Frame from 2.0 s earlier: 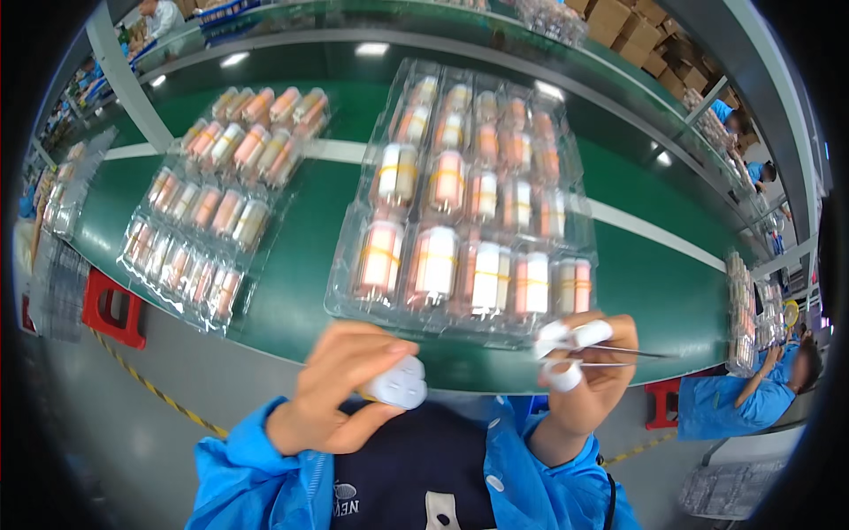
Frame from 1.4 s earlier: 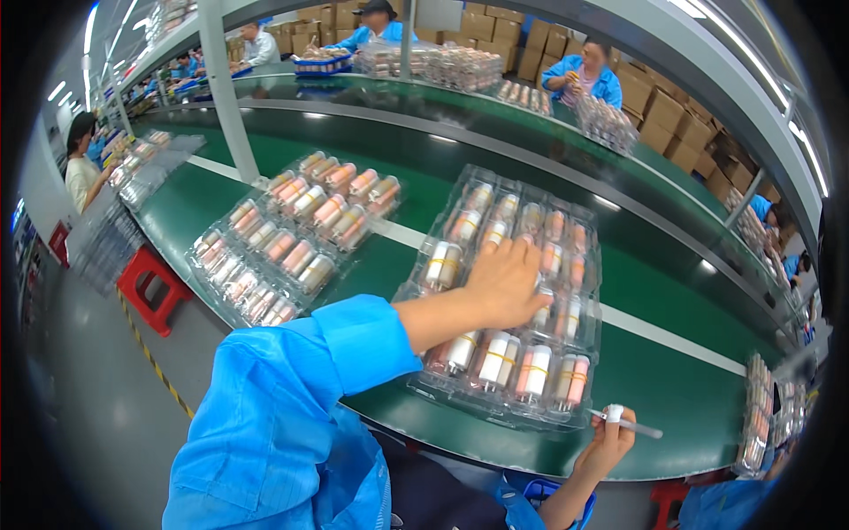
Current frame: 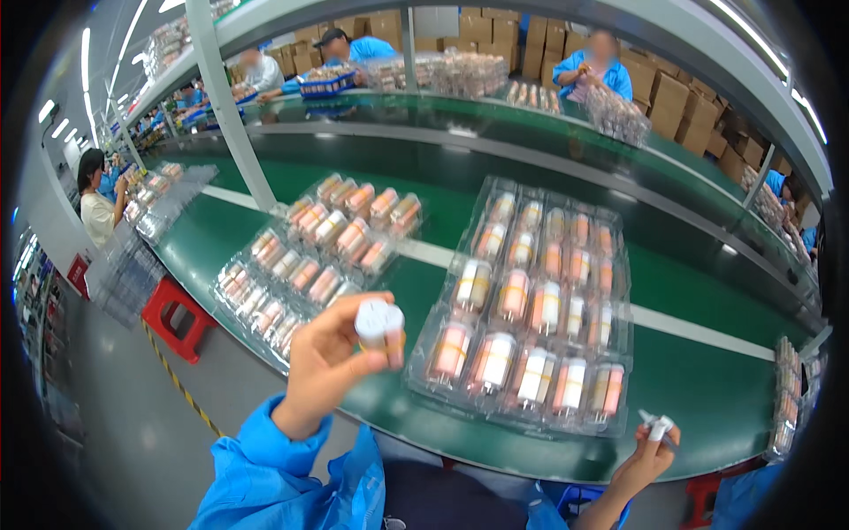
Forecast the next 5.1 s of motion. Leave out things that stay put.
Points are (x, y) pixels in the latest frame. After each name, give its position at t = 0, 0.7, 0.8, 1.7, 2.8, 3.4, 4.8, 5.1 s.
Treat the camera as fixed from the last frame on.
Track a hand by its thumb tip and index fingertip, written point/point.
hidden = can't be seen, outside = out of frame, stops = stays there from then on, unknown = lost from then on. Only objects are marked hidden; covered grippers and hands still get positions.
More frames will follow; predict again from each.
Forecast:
metal tweezers with white tips: (658, 429) (543, 458) (542, 457) (543, 449) (548, 449) (548, 445) (555, 442) (540, 451)
rubber-banded bundle of pink, white and gray tubes: (379, 330) (464, 447) (464, 445) (464, 442) (465, 449) (465, 446) (459, 436) (468, 439)
left hand: (388, 359)/(384, 303) (464, 467)/(484, 421) (464, 466)/(485, 419) (466, 462)/(485, 416) (461, 468)/(490, 420) (461, 468)/(486, 422) (469, 459)/(472, 408) (470, 460)/(484, 415)
right hand: (660, 426)/(661, 421) (498, 462)/(512, 442) (498, 460)/(508, 441) (505, 453)/(512, 436) (502, 454)/(512, 435) (503, 446)/(506, 434) (516, 447)/(526, 427) (500, 450)/(508, 431)

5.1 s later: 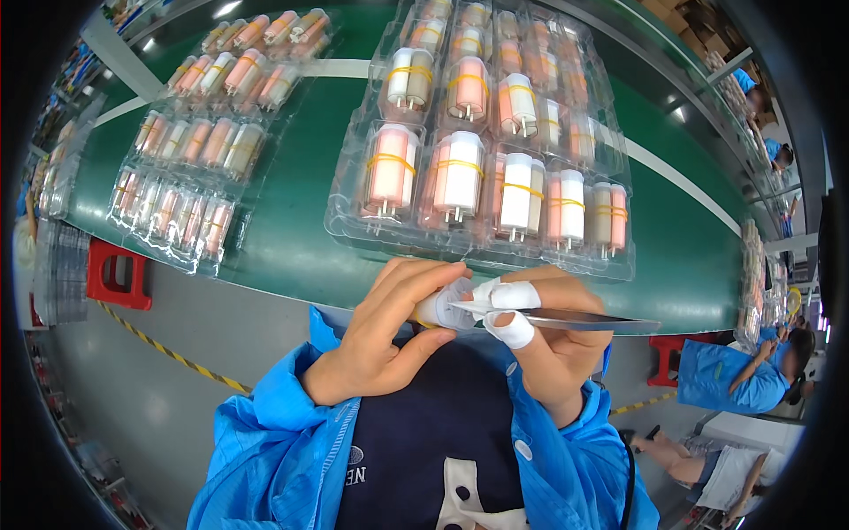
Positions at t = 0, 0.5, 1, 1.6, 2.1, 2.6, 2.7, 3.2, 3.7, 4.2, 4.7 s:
metal tweezers with white tips: (557, 318) (552, 312) (552, 310) (544, 296) (551, 301) (554, 299) (555, 300) (551, 296) (548, 295) (546, 293) (548, 301)
left hand: (451, 334)/(459, 266) (448, 330)/(457, 268) (443, 328)/(455, 267) (432, 325)/(454, 275) (445, 330)/(453, 265) (446, 340)/(451, 268) stops
right hand: (497, 321)/(505, 290) (491, 316)/(498, 289) (492, 316)/(499, 291) (475, 315)/(476, 298) (486, 312)/(491, 286) (496, 306)/(502, 276) (493, 308)/(502, 277) (489, 301)/(493, 276) (488, 299)/(494, 274) (483, 298)/(490, 273) (488, 306)/(492, 284)

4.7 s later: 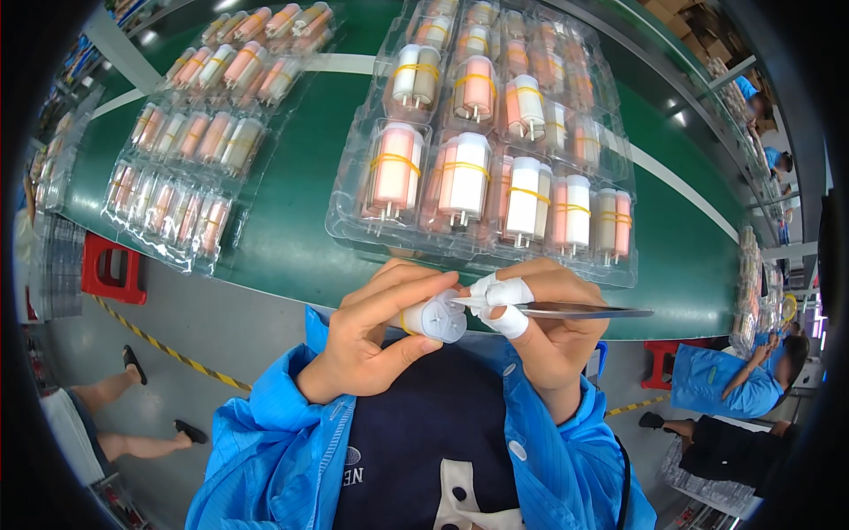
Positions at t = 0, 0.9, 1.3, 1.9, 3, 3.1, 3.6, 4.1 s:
metal tweezers with white tips: (553, 309) (582, 296) (551, 307) (555, 305) (544, 293) (545, 292) (527, 312) (517, 322)
rubber-banded bundle of pink, white and gray tubes: (431, 317) (420, 312) (419, 312) (429, 320) (440, 327) (437, 329) (406, 318) (394, 314)
left hand: (443, 345)/(454, 275) (440, 346)/(440, 271) (440, 347)/(438, 268) (433, 350)/(455, 283) (454, 345)/(471, 288) (451, 346)/(470, 286) (380, 338)/(440, 277) (359, 321)/(434, 269)
right hand: (491, 311)/(496, 290) (516, 314)/(524, 280) (485, 326)/(493, 291) (488, 312)/(496, 285) (493, 313)/(483, 300) (496, 311)/(490, 295) (494, 310)/(509, 296) (461, 319)/(469, 303)

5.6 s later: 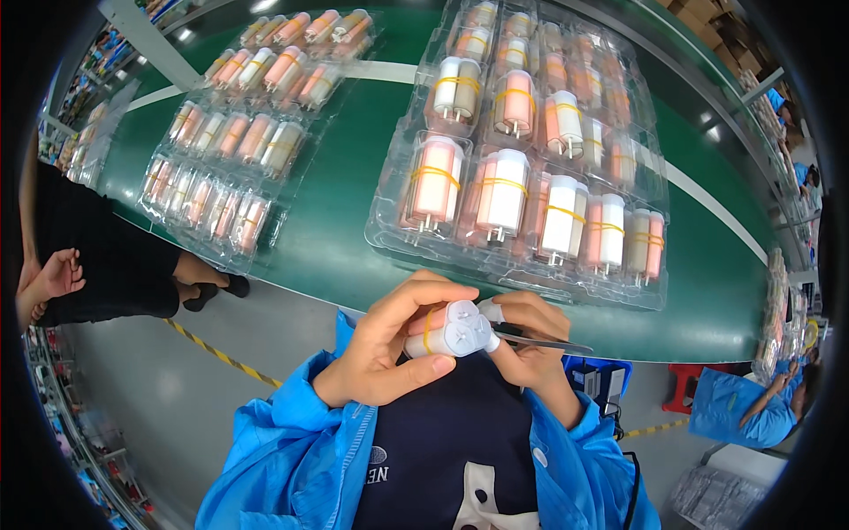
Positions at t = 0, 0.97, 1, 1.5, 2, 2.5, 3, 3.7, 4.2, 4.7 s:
metal tweezers with white tips: (536, 342) (523, 331) (523, 331) (522, 331) (517, 326) (585, 349) (572, 346) (567, 342) (564, 345) (588, 328)
rubber-banded bundle of pink, white and gray tubes: (444, 330) (437, 329) (436, 328) (428, 325) (427, 320) (458, 327) (456, 325) (453, 322) stops
left hand: (451, 365)/(471, 294) (465, 357)/(465, 291) (464, 356)/(462, 289) (461, 356)/(451, 285) (453, 354)/(445, 281) (468, 361)/(483, 291) (463, 351)/(475, 288) (463, 351)/(473, 286) (462, 350)/(471, 285) (457, 338)/(474, 282)
right hand: (478, 330)/(488, 312) (474, 324)/(482, 309) (473, 324)/(482, 308) (472, 325)/(480, 309) (473, 323)/(481, 304) (534, 354)/(546, 322) (512, 349)/(523, 320) (508, 345)/(516, 320) (503, 344)/(510, 322) (531, 328)/(536, 307)

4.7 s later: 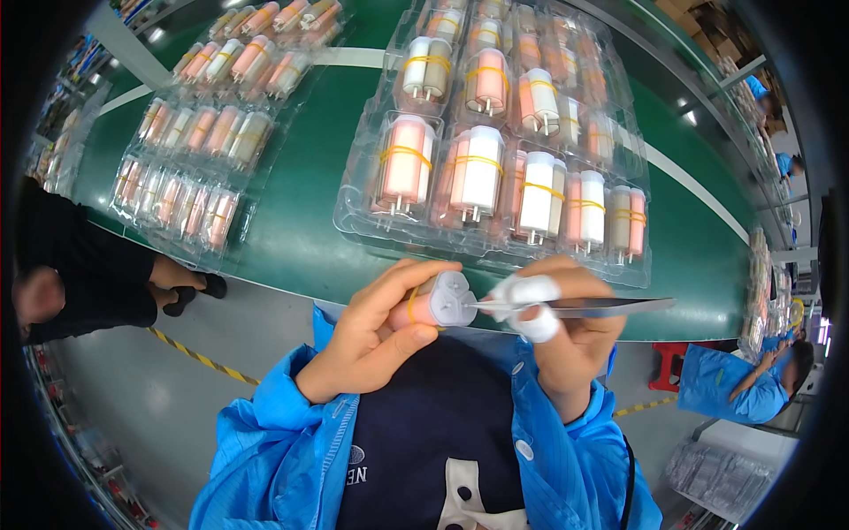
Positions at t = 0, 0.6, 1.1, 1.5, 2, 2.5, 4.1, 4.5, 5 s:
metal tweezers with white tips: (573, 307) (565, 307) (565, 315) (556, 341) (548, 351) (543, 353) (549, 353) (546, 351) (555, 355)
rubber-banded bundle of pink, white and gray tubes: (432, 302) (428, 300) (425, 315) (433, 303) (429, 311) (426, 313) stops
left hand: (435, 326)/(450, 266) (423, 322)/(445, 263) (446, 345)/(434, 261) (446, 332)/(437, 262) (448, 329)/(431, 272) (435, 319)/(424, 278) (446, 327)/(421, 291) (447, 328)/(422, 291) (451, 336)/(430, 286)
right hand: (513, 310)/(517, 288) (509, 316)/(514, 289) (512, 321)/(519, 289) (488, 328)/(500, 307) (476, 332)/(494, 314) (469, 332)/(486, 318) (477, 350)/(493, 330) (476, 349)/(491, 326) (482, 354)/(496, 329)

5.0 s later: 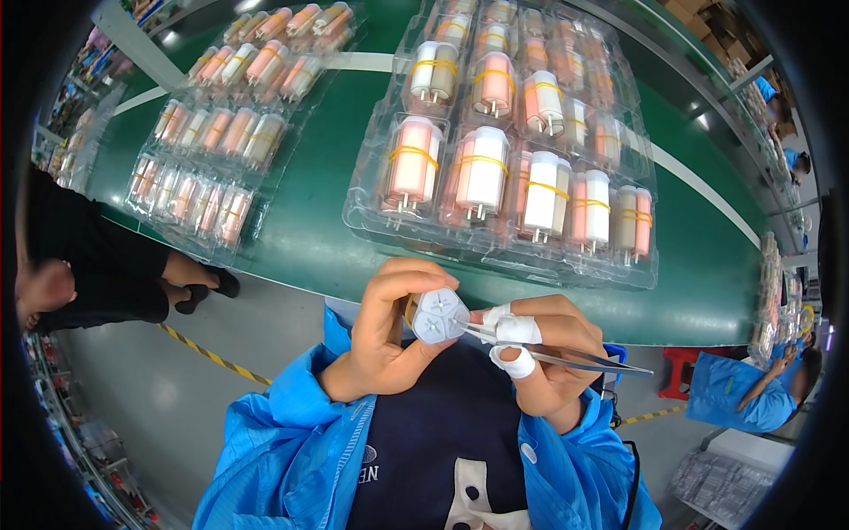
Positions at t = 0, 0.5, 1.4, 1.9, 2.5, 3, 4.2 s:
metal tweezers with white tips: (558, 352) (563, 353) (561, 348) (566, 343) (572, 326) (557, 335) (555, 333)
left hand: (457, 333)/(437, 282) (460, 341)/(444, 277) (463, 337)/(446, 283) (452, 350)/(448, 261) (461, 346)/(455, 279) (453, 328)/(449, 267) (440, 320)/(451, 262)
right hand: (486, 350)/(501, 325) (492, 351)/(505, 325) (492, 346)/(505, 320) (501, 341)/(518, 311) (514, 335)/(523, 301) (492, 333)/(501, 304) (487, 320)/(494, 300)

